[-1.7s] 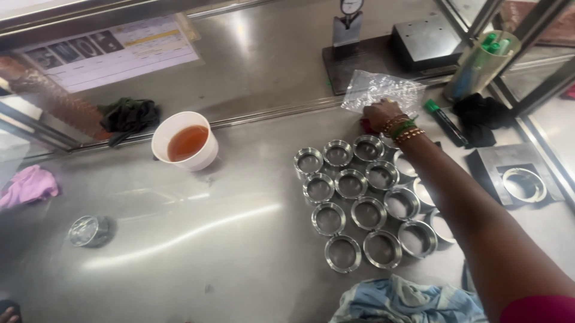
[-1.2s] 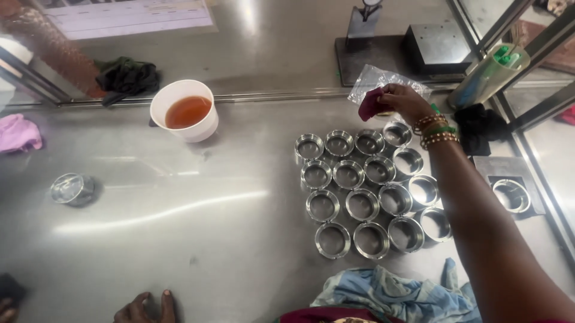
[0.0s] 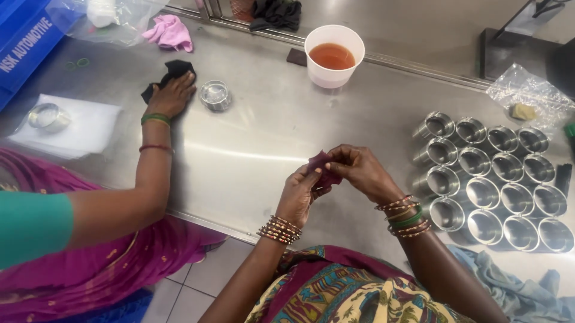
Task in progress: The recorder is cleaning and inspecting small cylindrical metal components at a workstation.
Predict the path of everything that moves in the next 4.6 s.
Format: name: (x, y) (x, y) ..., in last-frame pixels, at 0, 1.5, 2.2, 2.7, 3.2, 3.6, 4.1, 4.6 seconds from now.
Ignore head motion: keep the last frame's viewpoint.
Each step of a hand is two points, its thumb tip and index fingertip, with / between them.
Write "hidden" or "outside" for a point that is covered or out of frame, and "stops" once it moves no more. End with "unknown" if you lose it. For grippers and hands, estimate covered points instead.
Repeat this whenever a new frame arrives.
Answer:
maroon cloth: (323, 170) (312, 51) (314, 41) (317, 57) (339, 30) (449, 99) (545, 231) (531, 221)
steel ring: (437, 126) (437, 126) (437, 126) (437, 126) (437, 126) (437, 126) (397, 111) (380, 129)
steel ring: (470, 132) (470, 132) (470, 132) (470, 132) (470, 132) (470, 132) (430, 113) (414, 132)
steel ring: (473, 161) (473, 161) (473, 161) (473, 161) (473, 161) (473, 161) (435, 143) (421, 164)
steel ring: (441, 181) (441, 181) (441, 181) (441, 181) (441, 181) (441, 181) (403, 167) (397, 187)
left hand: (318, 168)/(325, 165) outside (100, 153)/(94, 155) unknown
right hand: (326, 165)/(321, 161) (319, 34)/(311, 39) (315, 39)/(311, 38) (323, 59)/(322, 52) (342, 31)/(345, 28) (462, 95)/(456, 88) (574, 233)/(550, 219) (554, 218)/(538, 206)

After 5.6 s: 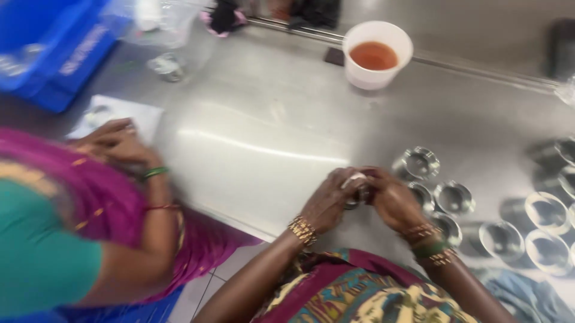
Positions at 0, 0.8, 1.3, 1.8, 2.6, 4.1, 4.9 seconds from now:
maroon cloth: (368, 179) (391, 193) (451, 200) (464, 205) (487, 212) (522, 226) (374, 192)
steel ring: (356, 188) (323, 161) (255, 128) (255, 128) (255, 128) hidden hidden
steel ring: (420, 163) (420, 163) (415, 156) (423, 203) (318, 132) stops
steel ring: (454, 198) (454, 198) (454, 198) (454, 198) (454, 198) (454, 198) (393, 190)
left hand: (344, 203)/(360, 175) (324, 175)/(314, 154) (382, 171)/(400, 153) (380, 208)/(386, 178) (350, 186)/(354, 158) (393, 187)/(425, 156) (367, 178)/(357, 167)
right hand: (377, 176)/(363, 172) (402, 186)/(395, 175) (465, 199)/(457, 190) (403, 192)/(398, 183) (496, 207)/(486, 196) (540, 226)/(530, 209) (399, 171)/(380, 166)

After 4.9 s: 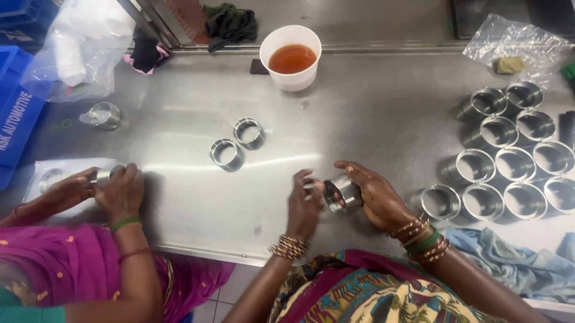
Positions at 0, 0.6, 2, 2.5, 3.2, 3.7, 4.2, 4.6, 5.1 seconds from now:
maroon cloth: (333, 195) (495, 189) (432, 183) (489, 188) (423, 196) (492, 211) outside (516, 219) (516, 212)
steel ring: (226, 153) (226, 153) (226, 153) (210, 139) (144, 143) stops
steel ring: (342, 193) (246, 174) hidden (209, 169) (208, 160) stops
steel ring: (390, 210) (390, 210) (302, 168) (244, 140) (223, 127) stops
steel ring: (440, 202) (440, 202) (440, 202) (440, 202) (405, 190) (374, 192) (242, 171) stops
steel ring: (482, 202) (482, 202) (482, 202) (482, 202) (482, 202) (482, 202) (482, 202) (466, 191) (410, 215)
left hand: (325, 183)/(315, 173) (300, 180)/(289, 162) (313, 182)/(296, 150) (270, 144)/(245, 122) (397, 210)/(416, 179) (389, 204)/(373, 179) (395, 184)/(374, 154) (462, 211)/(455, 162) (392, 192)/(379, 199)
right hand: (349, 170)/(333, 168) (499, 183)/(483, 174) (445, 172)/(428, 165) (509, 179)/(490, 168) (429, 184)/(413, 177) (393, 184)/(376, 182) outside (540, 218)/(521, 203) (416, 190)/(397, 186)

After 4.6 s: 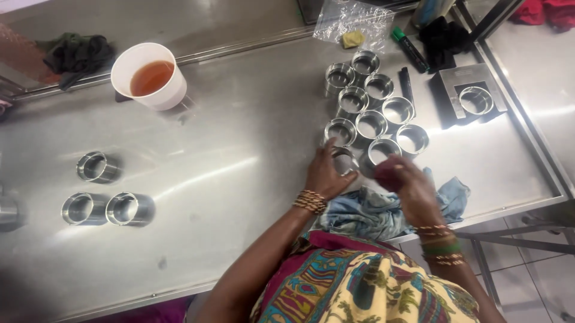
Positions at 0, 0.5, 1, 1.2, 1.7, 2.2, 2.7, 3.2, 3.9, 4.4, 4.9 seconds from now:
maroon cloth: (389, 173) (386, 167) (383, 161) (442, 170) (447, 169) (452, 167) (458, 165) (385, 172) (366, 166) (467, 163) (339, 179)
steel ring: (341, 132) (341, 132) (341, 132) (341, 132) (335, 167) (277, 189) (192, 201) stops
steel ring: (371, 124) (371, 124) (371, 124) (371, 124) (371, 124) (371, 124) (371, 124) (371, 124) (371, 124) (394, 118) (349, 175)
steel ring: (344, 162) (296, 203) (212, 168) (164, 170) stops
steel ring: (384, 152) (384, 152) (384, 152) (384, 152) (384, 152) (384, 152) (384, 152) (369, 162) (306, 168) (210, 162) (210, 162)
left hand: (354, 178)/(336, 137) (290, 182)/(285, 190) (232, 170)/(216, 152) (293, 149)/(272, 118) (324, 188)/(335, 153) (293, 196)/(277, 177) (356, 170)/(333, 127) (371, 176)/(355, 137) (314, 182)/(295, 152) (399, 133)/(374, 94) (348, 187)/(338, 159)
right hand: (403, 166)/(389, 158) (303, 175)/(289, 176) (394, 157)/(381, 148) (457, 162)/(444, 148) (353, 164)/(340, 153) (293, 174)/(283, 172) (474, 156)/(463, 144) (401, 164)/(389, 158) (376, 160)/(364, 153) (487, 154)/(472, 143) (348, 166)/(338, 160)

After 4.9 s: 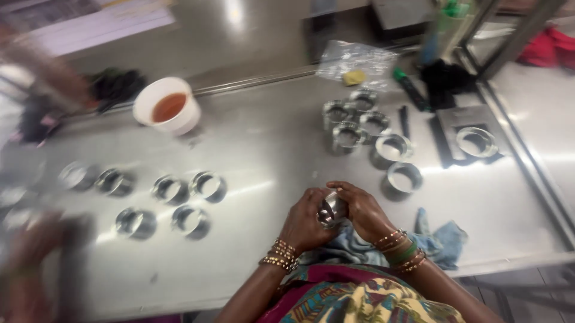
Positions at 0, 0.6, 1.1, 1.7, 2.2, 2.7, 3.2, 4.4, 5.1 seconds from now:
maroon cloth: (327, 212) (386, 196) (423, 201) (327, 199) (411, 187) (367, 201) (345, 206) hidden (415, 190)
steel ring: (337, 113) (337, 113) (337, 113) (337, 113) (337, 113) (337, 113) (337, 113) (320, 212) (196, 210)
steel ring: (348, 137) (348, 137) (363, 139) (329, 195) (286, 171) (214, 171) (149, 175) (145, 179) (145, 179)
steel ring: (190, 221) (190, 221) (190, 221) (190, 221) (190, 221) (163, 228) (112, 251) (130, 256) (130, 256)
steel ring: (332, 209) (283, 183) (236, 159) (236, 159) (236, 159) (182, 161) (93, 176) (110, 179) (110, 179)
steel ring: (134, 223) (134, 223) (134, 223) (134, 223) (134, 223) (134, 223) (100, 233) (112, 234) (112, 234)
steel ring: (169, 189) (169, 189) (169, 189) (169, 189) (169, 189) (169, 189) (69, 206) hidden hidden
steel ring: (208, 186) (208, 186) (208, 186) (208, 186) (208, 186) (164, 188) (95, 203) (108, 205) (108, 205)
left hand: (338, 221)/(331, 192) (293, 194)/(276, 165) (379, 151)/(351, 111) (327, 186)/(315, 185) (301, 185)/(286, 155) (235, 180)/(217, 155) (182, 176)/(156, 158) (321, 210)/(309, 207) (263, 176)/(251, 161)
right hand: (336, 200)/(329, 193) (397, 192)/(385, 181) (431, 194)/(425, 184) (340, 176)/(326, 177) (421, 188)/(409, 174) (377, 201)/(370, 186) (352, 201)/(350, 190) (324, 193)/(312, 195) (419, 184)/(410, 178)

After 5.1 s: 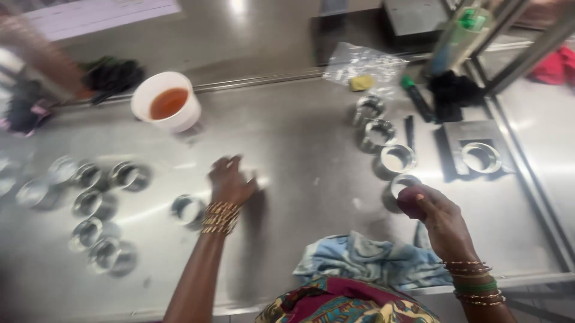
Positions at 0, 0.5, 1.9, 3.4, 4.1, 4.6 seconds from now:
maroon cloth: (412, 202) (425, 218) (471, 233) (391, 212) (404, 208) (298, 231)
steel ring: (369, 109) (380, 109) (278, 186) (215, 181) stops
steel ring: (379, 134) (379, 134) (379, 134) (315, 196) (245, 168) (245, 168)
steel ring: (396, 160) (396, 160) (396, 160) (396, 160) (358, 185) (306, 225)
left hand: (256, 176)/(245, 159) (371, 117)/(385, 107) (293, 189)/(284, 161) (322, 211)/(313, 179) (356, 205)/(363, 169) (298, 212)/(287, 211)
right hand: (418, 196)/(408, 188) (435, 216)/(424, 204) (488, 227)/(473, 214) (405, 207)/(391, 197) (415, 202)/(406, 191) (311, 206)/(301, 201)

